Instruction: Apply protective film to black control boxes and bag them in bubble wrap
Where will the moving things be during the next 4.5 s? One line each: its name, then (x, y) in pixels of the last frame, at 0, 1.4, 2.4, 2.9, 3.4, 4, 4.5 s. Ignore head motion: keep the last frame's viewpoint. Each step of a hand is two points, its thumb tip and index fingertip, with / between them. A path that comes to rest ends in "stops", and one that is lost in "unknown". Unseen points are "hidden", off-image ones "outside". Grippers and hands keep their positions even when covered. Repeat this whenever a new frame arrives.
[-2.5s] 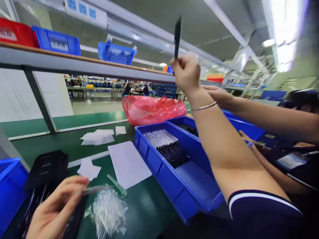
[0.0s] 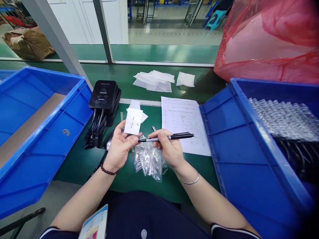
black pen: (165, 137) (168, 139) (252, 142) (225, 141) (213, 146) (195, 151) (195, 146)
small white handwritten label card: (133, 121) (147, 142) (212, 132) (198, 135) (192, 149) (193, 162) (191, 156)
printed paper form: (184, 125) (184, 125) (184, 125) (182, 118) (180, 132) (178, 149) (179, 139)
left hand: (138, 137)/(126, 121) (146, 156)/(139, 136) (160, 113)/(160, 117) (167, 112)/(166, 113) unknown
right hand: (161, 131)/(149, 138) (150, 145)/(153, 128) (230, 131)/(241, 128) (204, 136)/(213, 131) (195, 141)/(196, 139) (190, 149)/(186, 149) (190, 147)/(187, 145)

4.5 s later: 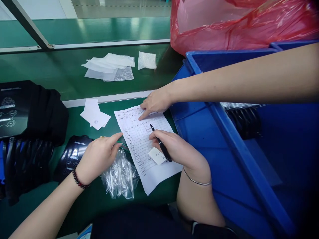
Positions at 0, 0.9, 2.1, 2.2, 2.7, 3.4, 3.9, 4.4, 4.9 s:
black pen: (160, 143) (151, 133) (141, 124) (158, 124) (162, 125) (163, 125) (160, 128) stops
small white handwritten label card: (158, 155) (131, 142) (119, 122) (122, 128) (137, 123) stops
left hand: (118, 144)/(122, 136) (121, 145)/(119, 131) (118, 121)/(112, 122) (124, 124)/(120, 124) (135, 126)/(135, 126) (130, 127)/(131, 128) (134, 127)/(131, 126) stops
right hand: (156, 144)/(152, 144) (133, 134)/(137, 126) (136, 130)/(135, 121) (149, 121)/(147, 113) (150, 121)/(149, 118) (146, 124)/(148, 125) (145, 129)/(146, 130) stops

